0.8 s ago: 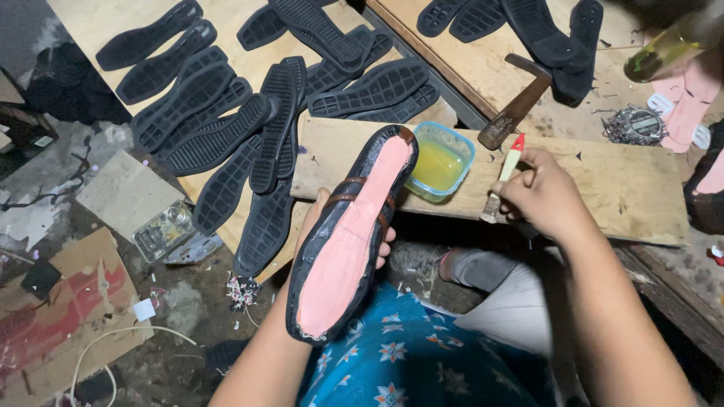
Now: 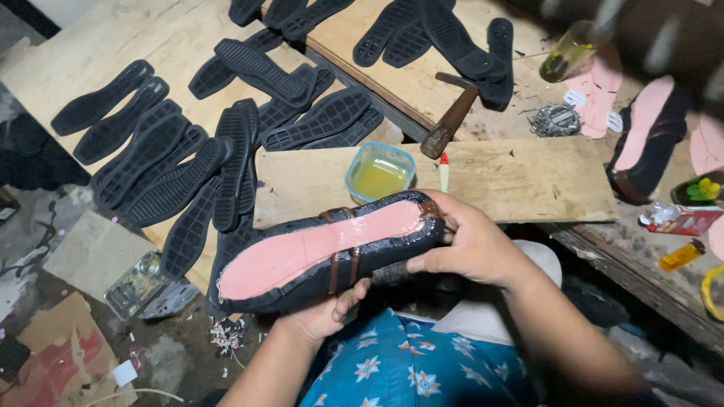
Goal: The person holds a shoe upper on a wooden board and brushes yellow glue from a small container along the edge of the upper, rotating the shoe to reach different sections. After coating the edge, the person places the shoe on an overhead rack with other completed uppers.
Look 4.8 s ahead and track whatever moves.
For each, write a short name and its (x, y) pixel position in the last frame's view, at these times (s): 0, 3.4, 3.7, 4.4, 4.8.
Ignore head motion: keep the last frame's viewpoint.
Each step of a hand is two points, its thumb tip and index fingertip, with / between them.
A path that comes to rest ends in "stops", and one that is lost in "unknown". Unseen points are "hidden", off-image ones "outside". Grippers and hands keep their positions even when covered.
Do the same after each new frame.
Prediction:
black shoe with pink bottom and brown strap: hidden outside outside (436, 258) (333, 266)
right hand: (413, 269)/(401, 196) outside outside (493, 255)/(489, 220) (462, 182)/(472, 170)

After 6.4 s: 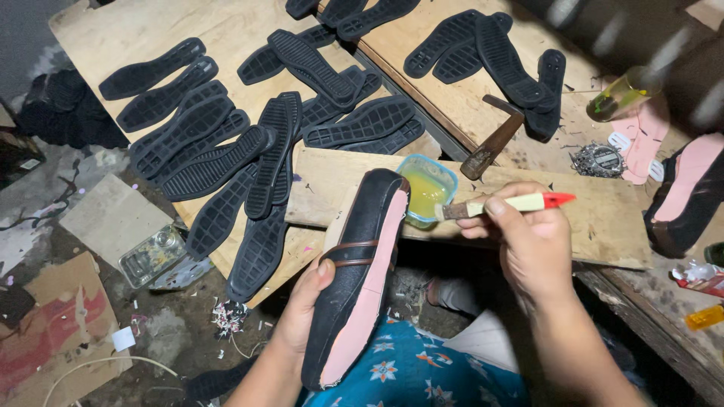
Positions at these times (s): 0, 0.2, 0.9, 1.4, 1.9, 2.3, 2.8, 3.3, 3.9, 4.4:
cream brush with red tip: (503, 206) (490, 223) (495, 228) (509, 227) (482, 226) (480, 235) (481, 237) (464, 246) (453, 255) (446, 265)
left hand: (328, 260)/(370, 255) (340, 265)/(374, 253) (341, 274)/(361, 245) (338, 273)/(347, 240) (341, 278)/(359, 246) (350, 281)/(357, 242) (352, 282)/(359, 241) (348, 278)/(359, 244) (348, 275)/(359, 247) (346, 272)/(359, 245)
right hand: (492, 202)/(488, 197) (475, 225)/(479, 208) (476, 227)/(480, 217) (490, 226)/(494, 213) (469, 225)/(472, 211) (466, 234)/(472, 220) (461, 236)/(471, 223) (440, 244)/(452, 230) (427, 256)/(440, 242) (421, 268)/(436, 252)

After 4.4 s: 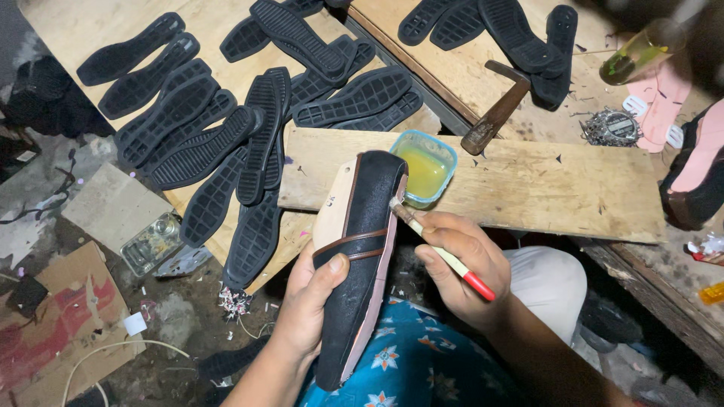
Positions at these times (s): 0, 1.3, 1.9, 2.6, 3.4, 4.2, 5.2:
black shoe with pink bottom and brown strap: (358, 262) (358, 263) (356, 261) (356, 260) (357, 261) (354, 266) (333, 254)
cream brush with red tip: (442, 250) (447, 244) (442, 254) (444, 260) (441, 277) (467, 237) (470, 168)
left hand: (340, 258)/(355, 229) (342, 260)/(354, 235) (339, 258)/(353, 232) (338, 257)/(353, 230) (338, 257)/(355, 233) (323, 253)/(368, 244) (294, 246)/(340, 233)
right hand: (419, 251)/(434, 234) (428, 243)/(438, 228) (424, 256)/(432, 240) (425, 263)/(434, 247) (423, 281)/(432, 264) (434, 244)/(444, 227) (464, 170)/(463, 169)

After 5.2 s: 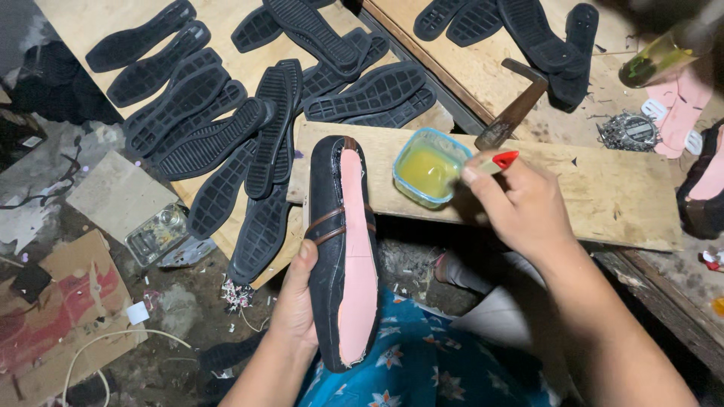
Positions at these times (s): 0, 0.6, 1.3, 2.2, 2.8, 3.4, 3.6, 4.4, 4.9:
black shoe with pink bottom and brown strap: (342, 251) (367, 249) (372, 251) (370, 244) (368, 239) (367, 239) (366, 236) (369, 244) (350, 235)
cream brush with red tip: (484, 168) (478, 214) (472, 238) (453, 274) (474, 262) (446, 273) (448, 276) (474, 234) (470, 161)
left hand: (304, 242)/(349, 231) (342, 238)/(375, 223) (350, 241)/(372, 220) (348, 235)/(368, 220) (358, 243)/(365, 214) (346, 232)/(369, 218) (346, 234)/(362, 214) (339, 233)/(368, 218) (311, 237)/(354, 228)
right hand: (478, 171)/(476, 169) (464, 216)/(462, 200) (449, 241)/(450, 223) (424, 274)/(435, 253) (447, 264)/(456, 247) (420, 275)/(434, 249) (420, 278)/(433, 253) (448, 241)/(454, 224) (455, 170)/(462, 159)

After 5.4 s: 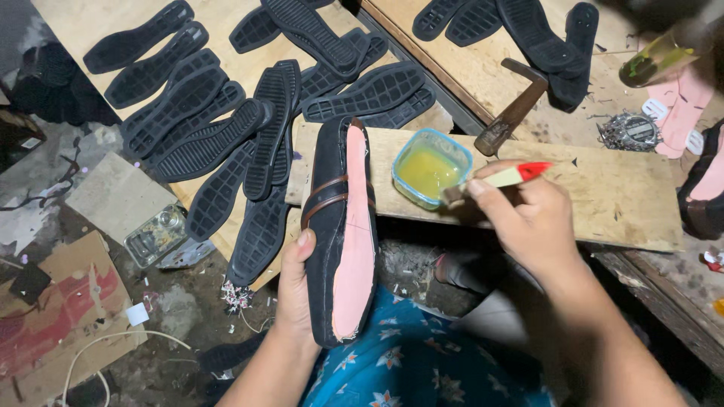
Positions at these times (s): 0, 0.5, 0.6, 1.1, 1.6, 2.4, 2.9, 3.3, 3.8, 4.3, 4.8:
black shoe with pink bottom and brown strap: (339, 227) (365, 208) (366, 207) (362, 210) (362, 212) (359, 212) (357, 212) (356, 211) (356, 210) (357, 212) (352, 209)
cream brush with red tip: (496, 181) (478, 225) (473, 248) (477, 259) (468, 257) (470, 277) (473, 272) (465, 274) (468, 323) (462, 270) (457, 288)
left hand: (307, 232)/(346, 220) (358, 229)/(360, 180) (361, 229)/(355, 177) (363, 237)/(349, 179) (360, 236)/(346, 178) (354, 232)/(343, 183) (354, 231)/(344, 189) (355, 227)/(341, 185) (348, 220)/(341, 188) (350, 218)/(344, 191) (342, 211)/(339, 186)
right hand: (482, 184)/(484, 179) (462, 232)/(460, 216) (452, 248)/(452, 234) (456, 258)/(460, 240) (446, 259)/(451, 241) (431, 278)/(436, 256) (428, 270)/(436, 249) (424, 270)/(431, 247) (421, 312)/(428, 289) (423, 268)/(428, 245) (416, 290)/(419, 264)

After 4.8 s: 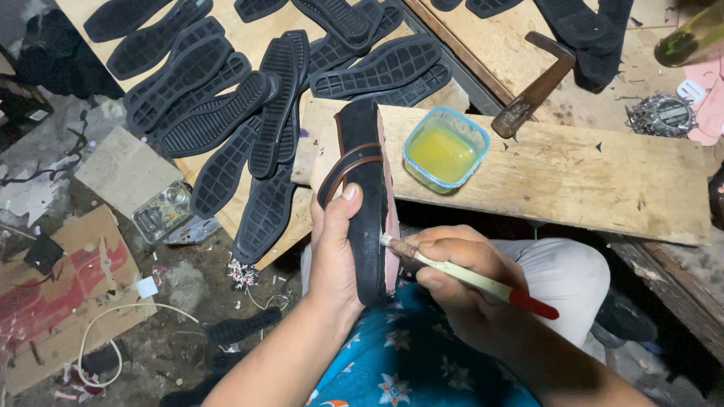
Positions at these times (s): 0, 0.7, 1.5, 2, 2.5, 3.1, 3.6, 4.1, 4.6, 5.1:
cream brush with red tip: (467, 276) (467, 259) (470, 256) (468, 276) (471, 301) (465, 303) (459, 313) stops
left hand: (350, 192)/(347, 166) (351, 184)/(346, 168) (353, 181)/(352, 168) (346, 176)/(347, 165) (343, 175)/(358, 167) (341, 173)/(353, 165) (342, 173)/(351, 164) (338, 171)/(353, 165) (338, 171)/(355, 168) (334, 178)/(363, 169)
right hand: (425, 276)/(429, 249) (427, 256)/(433, 233) (430, 253)/(434, 231) (425, 273)/(431, 249) (426, 295)/(434, 271) (420, 297)/(429, 274) (413, 300)/(423, 279) (417, 297)/(425, 287) (413, 295)/(418, 282) (415, 291)/(418, 277)

